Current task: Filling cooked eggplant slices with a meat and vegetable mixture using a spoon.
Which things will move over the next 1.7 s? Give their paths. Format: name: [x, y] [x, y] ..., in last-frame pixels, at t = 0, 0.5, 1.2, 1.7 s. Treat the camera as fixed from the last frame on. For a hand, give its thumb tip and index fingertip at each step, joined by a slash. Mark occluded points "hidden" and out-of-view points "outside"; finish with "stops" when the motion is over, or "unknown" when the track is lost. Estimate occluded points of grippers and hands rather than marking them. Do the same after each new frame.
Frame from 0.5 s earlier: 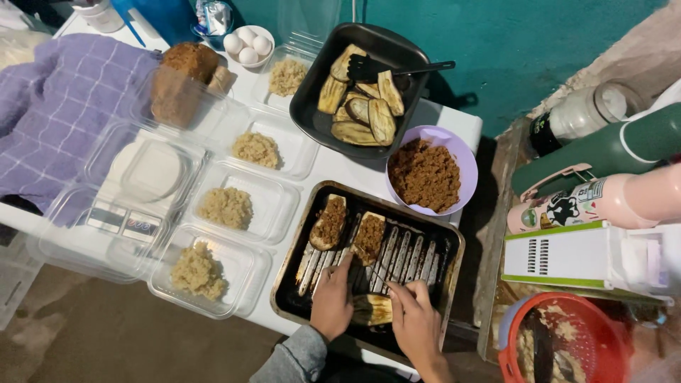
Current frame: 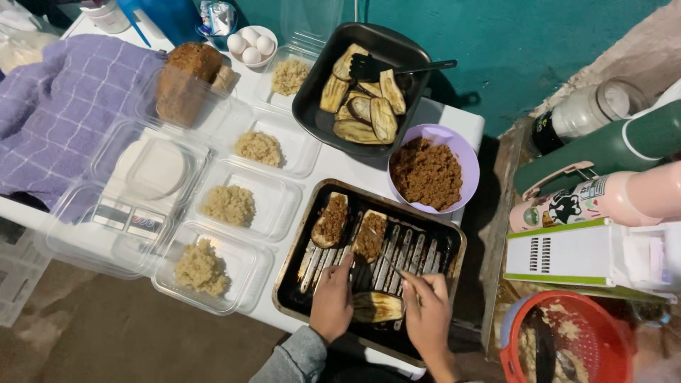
metal spoon: [397, 270] [470, 189] [445, 203] [455, 215]
left hand: [342, 293]/[348, 253] [338, 300]/[342, 258] [335, 299]/[333, 261] [349, 318]/[346, 294]
right hand: [406, 284]/[404, 274] [479, 206]/[482, 199] [455, 210]/[456, 209] [446, 269]/[455, 261]

